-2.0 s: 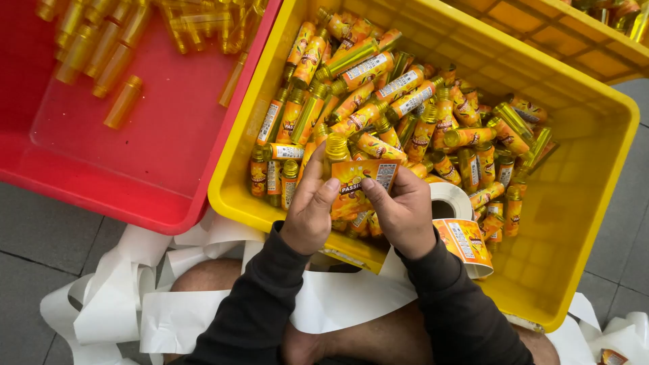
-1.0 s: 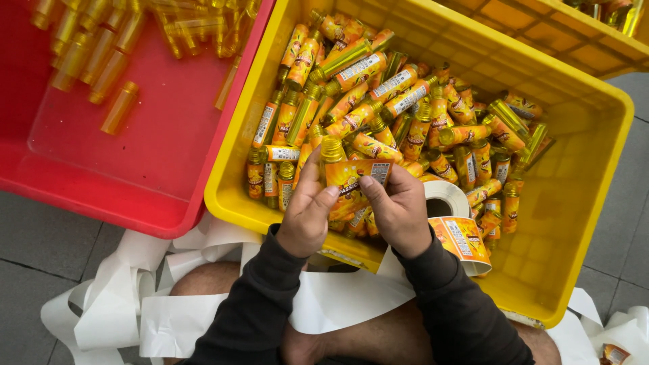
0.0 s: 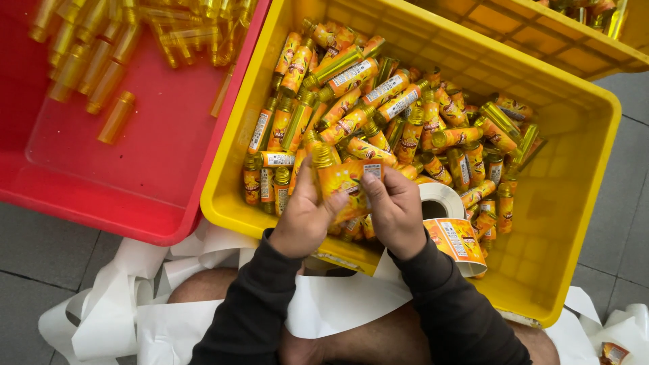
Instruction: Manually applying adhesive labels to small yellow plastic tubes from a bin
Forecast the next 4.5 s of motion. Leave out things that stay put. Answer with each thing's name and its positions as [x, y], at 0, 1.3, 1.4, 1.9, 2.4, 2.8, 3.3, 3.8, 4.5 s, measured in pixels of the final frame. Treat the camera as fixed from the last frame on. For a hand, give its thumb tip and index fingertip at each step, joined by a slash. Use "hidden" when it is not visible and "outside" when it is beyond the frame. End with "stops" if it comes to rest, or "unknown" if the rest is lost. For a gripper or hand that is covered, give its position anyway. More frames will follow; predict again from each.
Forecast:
small yellow plastic tube: [330, 177] [316, 177] [316, 176] [314, 175] [321, 170] [315, 176] [313, 170] [308, 176] [297, 189]
orange adhesive label: [349, 187] [333, 183] [333, 181] [330, 182] [332, 175] [324, 180] [321, 174] [313, 182] [305, 199]
left hand: [343, 198]/[327, 144] [330, 186]/[322, 144] [335, 194]/[324, 145] [329, 197]/[319, 147] [329, 181]/[323, 146] [323, 180]/[324, 160] [325, 181]/[318, 154] [322, 178]/[317, 163] [301, 172]/[299, 170]
right hand: [368, 172]/[365, 196] [353, 180]/[347, 178] [351, 180]/[346, 177] [350, 187]/[346, 185] [350, 183]/[346, 180] [343, 187]/[340, 184] [340, 188]/[341, 178] [330, 200]/[333, 182] [320, 207]/[327, 179]

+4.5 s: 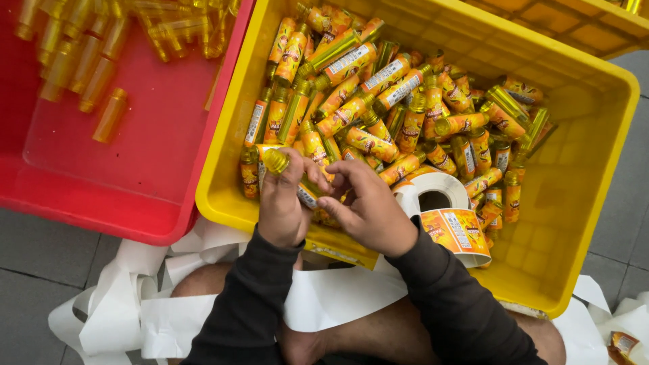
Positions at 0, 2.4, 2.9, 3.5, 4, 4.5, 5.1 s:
small yellow plastic tube: [296, 182] [337, 236] [337, 234] [341, 234] [358, 244] [408, 260] [414, 238]
orange adhesive label: [305, 193] [341, 237] [341, 235] [345, 235] [365, 246] [414, 264] [421, 243]
long white label backing strip: [336, 298] [336, 298] [283, 247] [262, 226] [270, 232] [256, 250] [332, 274]
right hand: [321, 200]/[327, 172] [344, 258]/[357, 231] [344, 256]/[357, 228] [348, 256]/[360, 227] [363, 264]/[384, 239] [407, 286]/[434, 255] [420, 277]/[436, 228]

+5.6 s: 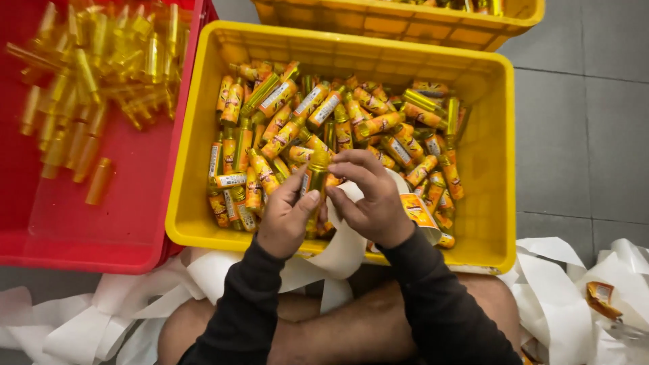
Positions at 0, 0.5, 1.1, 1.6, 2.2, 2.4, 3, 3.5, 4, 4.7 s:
small yellow plastic tube: [314, 185] [313, 193] [310, 197] [308, 197] [306, 195] [305, 194] [308, 194] [314, 198] [286, 154] [276, 175]
orange adhesive label: [311, 187] [311, 195] [308, 198] [305, 198] [303, 196] [303, 196] [305, 196] [312, 199] [285, 157] [276, 179]
roll of orange labels: [398, 198] [398, 198] [398, 198] [398, 198] [398, 198] [398, 198] [398, 198] [398, 198] [374, 204] [352, 203]
long white label backing strip: [302, 271] [302, 271] [302, 271] [302, 271] [302, 271] [302, 271] [302, 271] [302, 271] [305, 272] [248, 268]
left hand: [314, 193]/[316, 160] [313, 194]/[319, 163] [309, 195]/[316, 167] [306, 196]/[314, 169] [307, 199]/[311, 171] [308, 200]/[311, 172] [306, 193]/[310, 173] [312, 199]/[317, 178] [304, 188]/[298, 155] [348, 264]/[324, 217]
right hand: [328, 186]/[330, 165] [326, 184]/[325, 179] [320, 187]/[320, 181] [317, 189]/[319, 184] [319, 183]/[316, 184] [318, 183]/[313, 182] [321, 180]/[324, 182] [327, 185]/[332, 175] [345, 180]/[353, 159] [336, 238]/[339, 219]

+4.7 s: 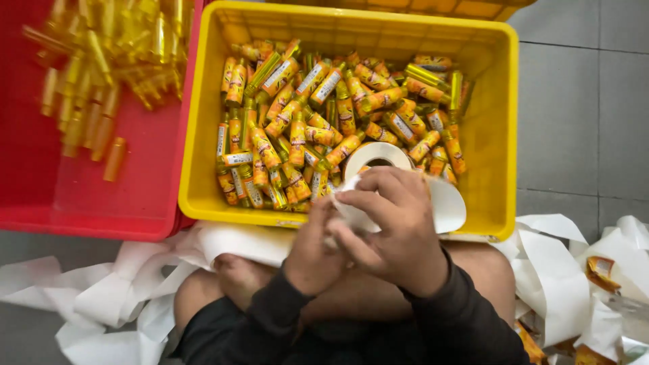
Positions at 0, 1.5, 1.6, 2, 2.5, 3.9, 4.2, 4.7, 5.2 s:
orange adhesive label: hidden hidden hidden hidden hidden [371, 322] [351, 350] [341, 350] [488, 272]
roll of orange labels: [378, 170] [378, 170] [378, 170] [365, 199] [367, 184] stops
long white label backing strip: [259, 243] hidden outside outside outside [234, 329] [239, 357] [245, 340] [251, 336]
right hand: [342, 212]/[345, 193] outside [332, 343]/[388, 320] [370, 204]/[372, 198] [409, 224]/[388, 183] [383, 358]/[401, 347] outside outside/[369, 364] [535, 301]/[520, 291]

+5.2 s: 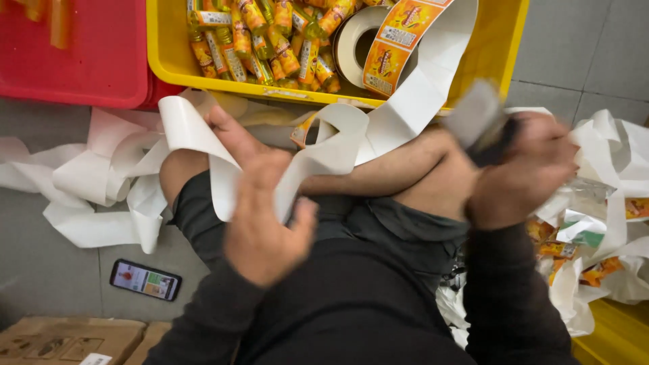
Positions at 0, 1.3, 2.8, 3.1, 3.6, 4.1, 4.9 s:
small yellow plastic tube: [60, 22] [60, 22] [60, 22] [60, 22] [60, 22] [66, 30] outside
orange adhesive label: [477, 117] [337, 86] [335, 92] [331, 86] [318, 89] [265, 81] [307, 24]
long white label backing strip: [238, 193] [290, 195] stops
left hand: [307, 209]/[287, 156] [128, 274]/[140, 277] [64, 284]/[33, 297] [139, 165]/[125, 154] [108, 62]/[73, 33] [74, 46]/[46, 43] outside
right hand: [520, 136]/[506, 132] [358, 85]/[357, 81] [357, 90]/[352, 83] [354, 92]/[349, 90] [336, 94]/[343, 75] [285, 80]/[286, 67] [316, 19]/outside

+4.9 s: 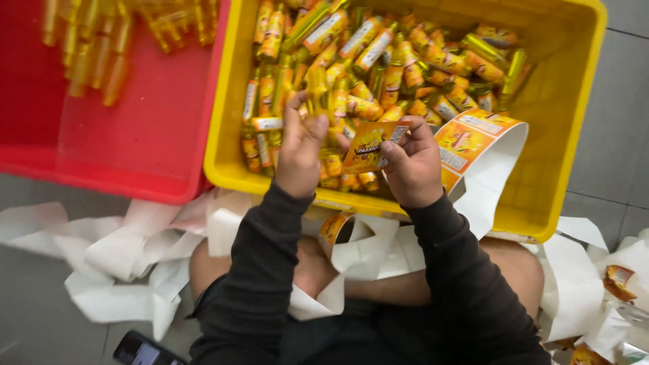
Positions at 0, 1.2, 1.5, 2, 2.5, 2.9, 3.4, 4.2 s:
small yellow plastic tube: [317, 96] [326, 121] [327, 121] [328, 124] stops
orange adhesive label: [375, 146] [358, 145] [357, 146] [354, 144] stops
left hand: [319, 118]/[309, 92] [326, 126]/[323, 99] [326, 130]/[324, 99] [332, 138]/[328, 103] [333, 141]/[329, 102] [333, 140]/[329, 101] [334, 145]/[332, 105] [343, 151]/[334, 107]
right hand: [386, 145]/[401, 125] [363, 136]/[374, 119] [363, 137]/[374, 121] [361, 137]/[373, 123] [360, 138]/[372, 125] [358, 138]/[370, 124] [357, 139]/[368, 125] [359, 140]/[368, 120]

